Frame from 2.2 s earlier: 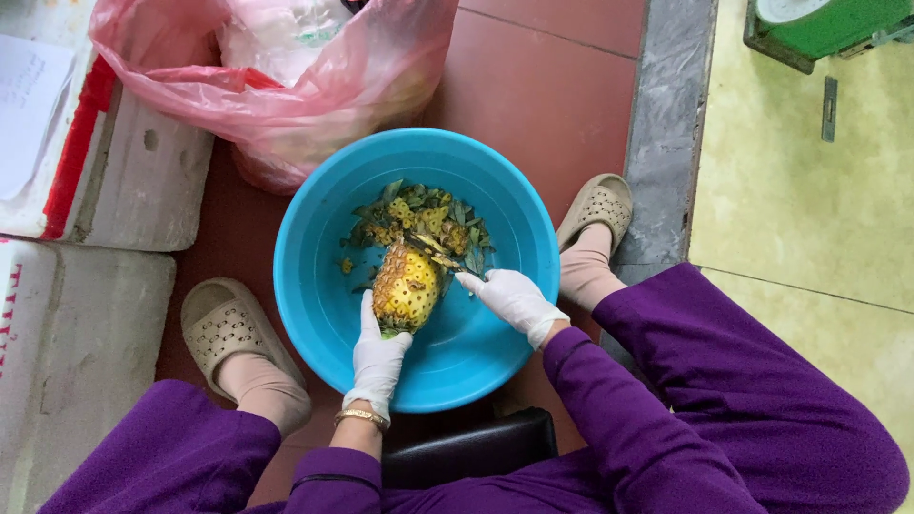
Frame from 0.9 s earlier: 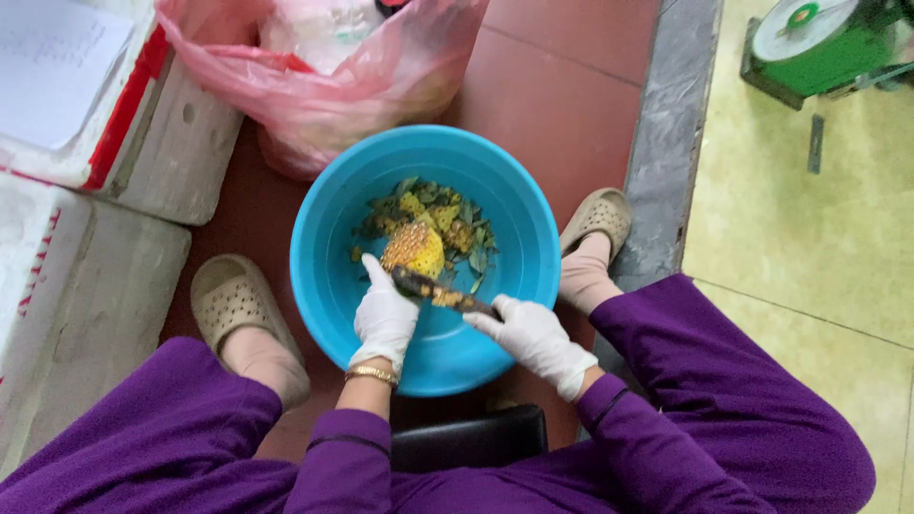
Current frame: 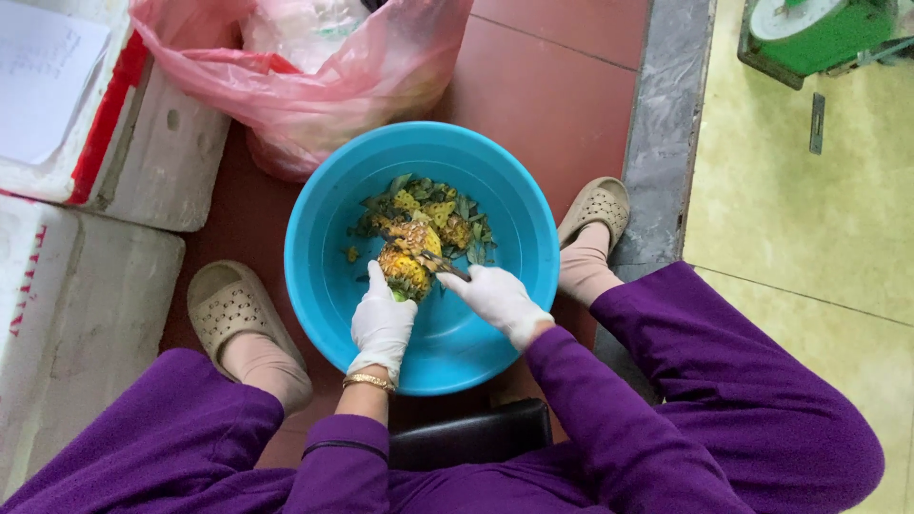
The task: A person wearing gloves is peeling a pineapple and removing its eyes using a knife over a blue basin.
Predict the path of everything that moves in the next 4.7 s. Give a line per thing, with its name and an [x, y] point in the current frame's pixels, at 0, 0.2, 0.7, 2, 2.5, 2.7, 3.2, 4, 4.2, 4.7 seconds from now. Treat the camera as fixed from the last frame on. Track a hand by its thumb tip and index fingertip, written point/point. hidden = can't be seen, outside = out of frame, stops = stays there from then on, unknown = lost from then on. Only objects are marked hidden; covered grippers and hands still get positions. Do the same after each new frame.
knife with red handle: [457, 274] [448, 260] [456, 248] [467, 299] [454, 284] [462, 296] [462, 276] [458, 263] [469, 304] [458, 285]
left hand: [407, 304]/[372, 263] [403, 306]/[368, 265] [399, 318]/[367, 273] stops
right hand: [438, 273]/[468, 293] [427, 258]/[458, 276] [430, 237]/[463, 280] [458, 304]/[488, 320] [438, 286]/[471, 301] [450, 299]/[481, 310] [449, 276]/[480, 288] [450, 268]/[476, 298] [458, 311]/[487, 318] [441, 288]/[471, 297]

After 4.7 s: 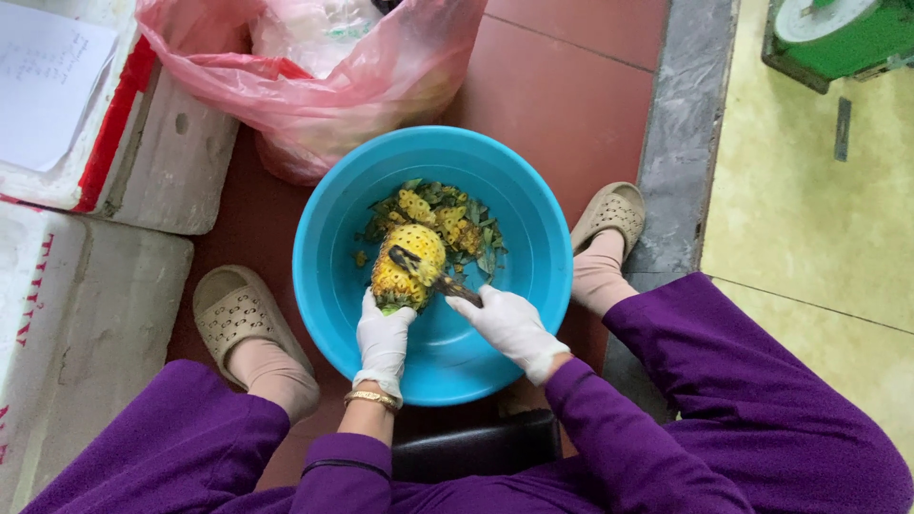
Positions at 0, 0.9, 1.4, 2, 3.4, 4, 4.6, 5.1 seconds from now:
knife with red handle: [466, 294] [472, 307] [458, 258] [458, 281] [471, 302] [461, 253] [448, 265] [501, 264]
left hand: [414, 308]/[374, 285] [408, 304]/[377, 288] [409, 307]/[376, 290] [408, 305]/[375, 294] [409, 297]/[393, 299] [409, 300]/[392, 303] [411, 302]/[394, 302] [406, 292]/[405, 304]
right hand: [448, 297]/[478, 306] [458, 312]/[489, 324] [439, 258]/[473, 284] [443, 284]/[472, 295] [459, 302]/[488, 323] [449, 246]/[472, 275] [431, 268]/[460, 284] [498, 245]/[490, 289]

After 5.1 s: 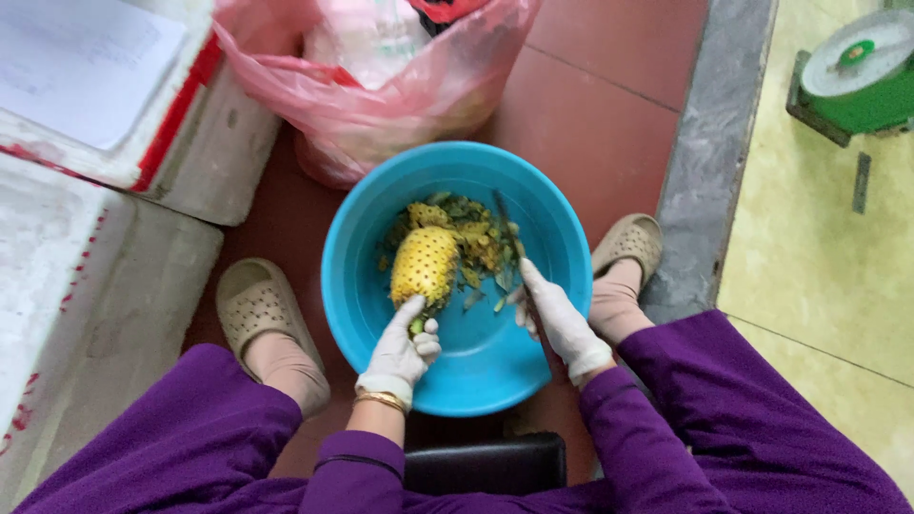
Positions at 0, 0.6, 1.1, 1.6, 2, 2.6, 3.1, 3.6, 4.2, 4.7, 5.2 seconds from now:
pineapple: [424, 267] [433, 270] [430, 268] [443, 273] [447, 274] [444, 280] [443, 286] [440, 283] [439, 280] [435, 273] [433, 277]
knife with red handle: [524, 278] [497, 332] [492, 318] [502, 332] [501, 321] [489, 290] [491, 278] [488, 273] [519, 327] [490, 343] [500, 287]
left hand: [428, 297]/[425, 309] [436, 320]/[391, 279] [427, 317]/[392, 276] [440, 325]/[404, 277] [446, 323]/[409, 278] [439, 327]/[405, 281] [439, 332]/[405, 283] [435, 337]/[402, 286] [435, 335]/[400, 286] [434, 316]/[397, 283] [436, 321]/[397, 283]
right hand: [523, 260]/[511, 301] [486, 346]/[520, 347] [479, 329]/[514, 331] [497, 345]/[525, 348] [489, 325]/[519, 335] [474, 291]/[502, 308] [477, 274]/[503, 291] [479, 270]/[498, 306] [522, 296]/[507, 350] [482, 354]/[513, 357] [487, 292]/[511, 312]

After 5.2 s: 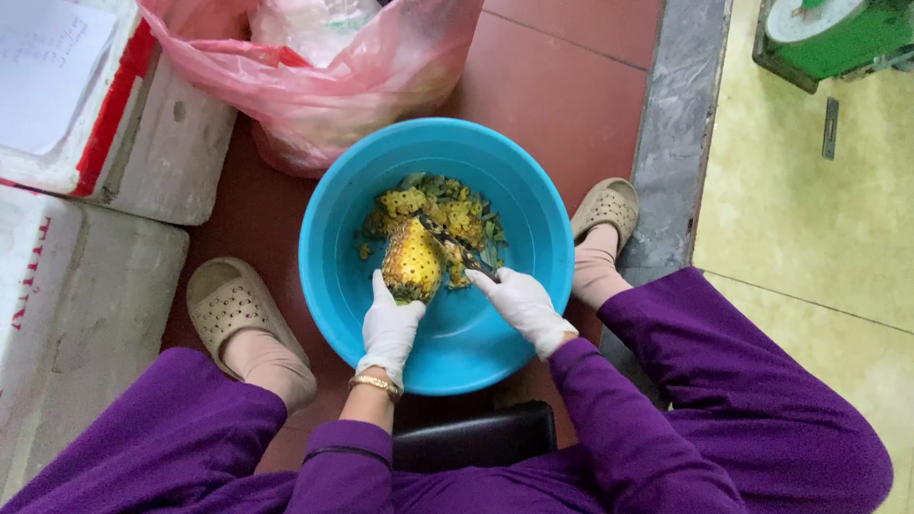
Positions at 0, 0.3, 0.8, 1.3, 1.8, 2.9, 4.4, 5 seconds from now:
knife with red handle: [480, 266] [478, 306] [473, 289] [476, 248] [462, 262] [478, 298] [464, 274] [510, 223]
right hand: [466, 272]/[494, 290] [465, 314]/[497, 318] [459, 297]/[490, 298] [464, 242]/[492, 282] [445, 265]/[476, 280] [468, 307]/[497, 316] [445, 276]/[476, 283] [515, 225]/[507, 263]

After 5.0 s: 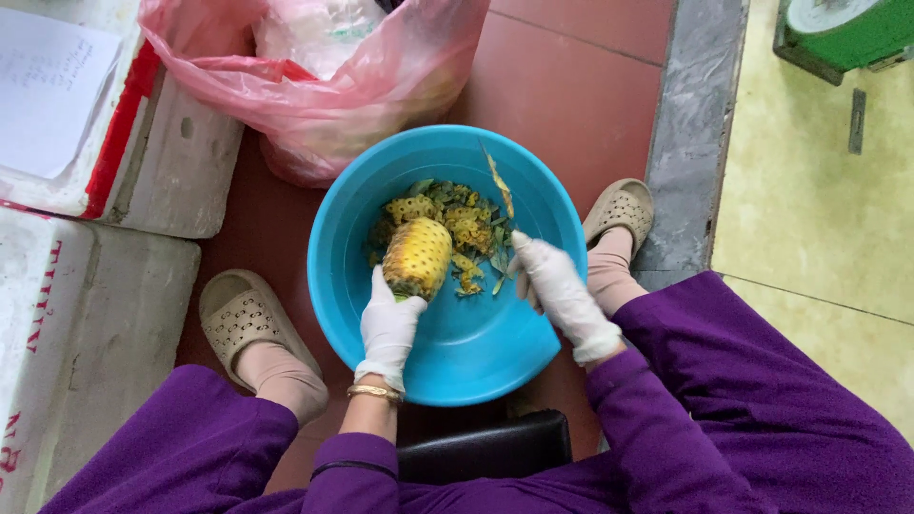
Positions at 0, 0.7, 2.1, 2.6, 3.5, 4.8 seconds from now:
knife with red handle: [513, 228] [477, 308] [468, 270] [467, 260] [476, 302] [467, 249]
left hand: [422, 301]/[376, 265] [408, 307]/[374, 264] [411, 317]/[377, 269] [406, 325]/[375, 273] [404, 314]/[370, 276] [407, 322]/[371, 281]
right hand: [517, 231]/[511, 269] [463, 319]/[497, 315] [450, 272]/[479, 283] [446, 257]/[477, 278] [466, 312]/[495, 329] [451, 248]/[480, 268]

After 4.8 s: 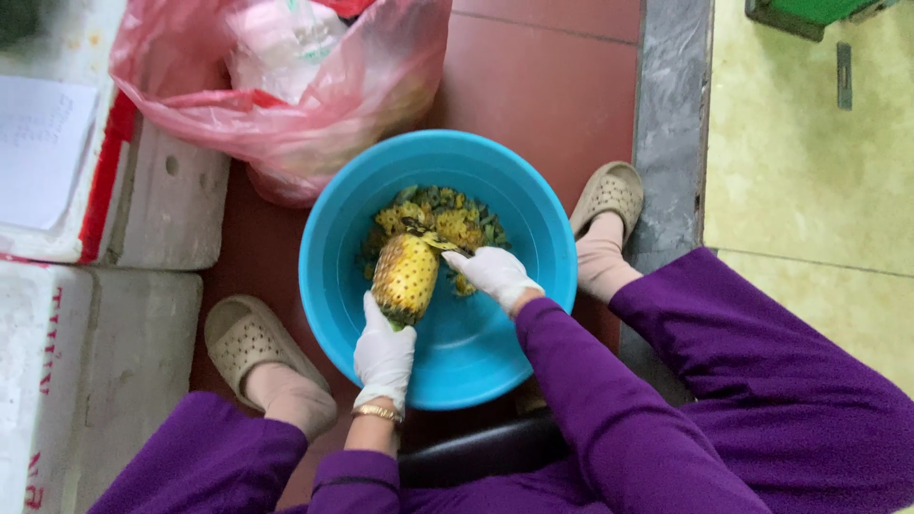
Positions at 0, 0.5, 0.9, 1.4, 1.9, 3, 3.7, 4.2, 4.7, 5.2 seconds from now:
pineapple: [404, 277] [400, 273] [400, 272] [395, 275] [397, 273] [414, 270] [417, 262] [417, 265] [418, 266] [418, 274]
knife with red handle: [457, 253] [462, 298] [465, 253] [463, 261] [469, 261] [483, 315] [484, 306] [486, 271] [466, 286] [466, 268]
left hand: [405, 330]/[366, 294] [401, 322]/[363, 292] [404, 322]/[364, 292] [400, 321]/[361, 295] [400, 322]/[362, 291] [415, 298]/[372, 271] [424, 297]/[380, 264] [420, 303]/[379, 268] [422, 307]/[381, 269] [419, 313]/[381, 271]
right hand: [439, 253]/[473, 269] [445, 305]/[479, 315] [449, 244]/[477, 288] [447, 279]/[476, 301] [459, 260]/[485, 288] [476, 328]/[502, 328] [468, 314]/[505, 317] [474, 258]/[491, 304] [445, 287]/[478, 301] [449, 287]/[479, 289]

